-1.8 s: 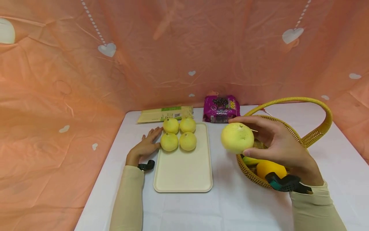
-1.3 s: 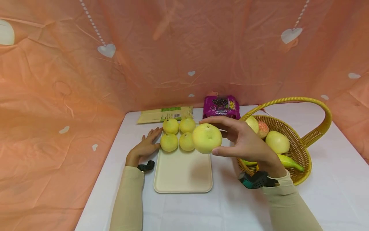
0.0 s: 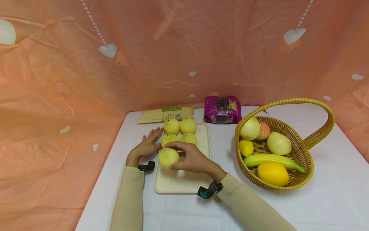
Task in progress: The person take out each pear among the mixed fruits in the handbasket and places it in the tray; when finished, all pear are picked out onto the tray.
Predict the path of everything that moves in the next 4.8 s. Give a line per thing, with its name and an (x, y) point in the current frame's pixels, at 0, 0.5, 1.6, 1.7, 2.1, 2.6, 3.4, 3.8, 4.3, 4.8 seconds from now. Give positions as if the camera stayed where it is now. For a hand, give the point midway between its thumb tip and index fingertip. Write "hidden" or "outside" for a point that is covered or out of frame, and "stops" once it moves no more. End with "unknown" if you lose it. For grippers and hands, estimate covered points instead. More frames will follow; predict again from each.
right hand: (165, 157) (165, 160) (171, 159) (175, 159) (212, 157) (266, 141) (256, 124) (250, 123) (247, 126) (246, 129)

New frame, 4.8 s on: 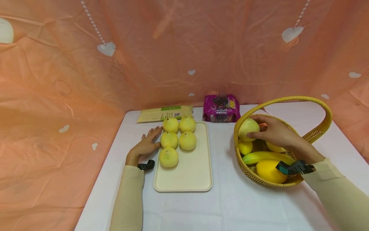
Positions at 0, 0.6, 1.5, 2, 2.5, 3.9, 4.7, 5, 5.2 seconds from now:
pale yellow pear: (249, 130) (260, 134) (201, 145) (189, 152) (187, 156) stops
right hand: (245, 127) (259, 132) (199, 144) (186, 152) (184, 156) (194, 154) (262, 136) (270, 134) (272, 134)

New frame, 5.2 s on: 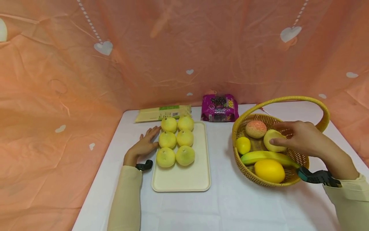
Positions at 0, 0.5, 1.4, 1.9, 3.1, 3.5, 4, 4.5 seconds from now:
pale yellow pear: (275, 141) (274, 140) (273, 138) (270, 144) (179, 180) (178, 182) (175, 179) (177, 176)
right hand: (270, 134) (270, 139) (266, 137) (264, 142) (175, 182) (172, 185) (171, 181) (175, 177)

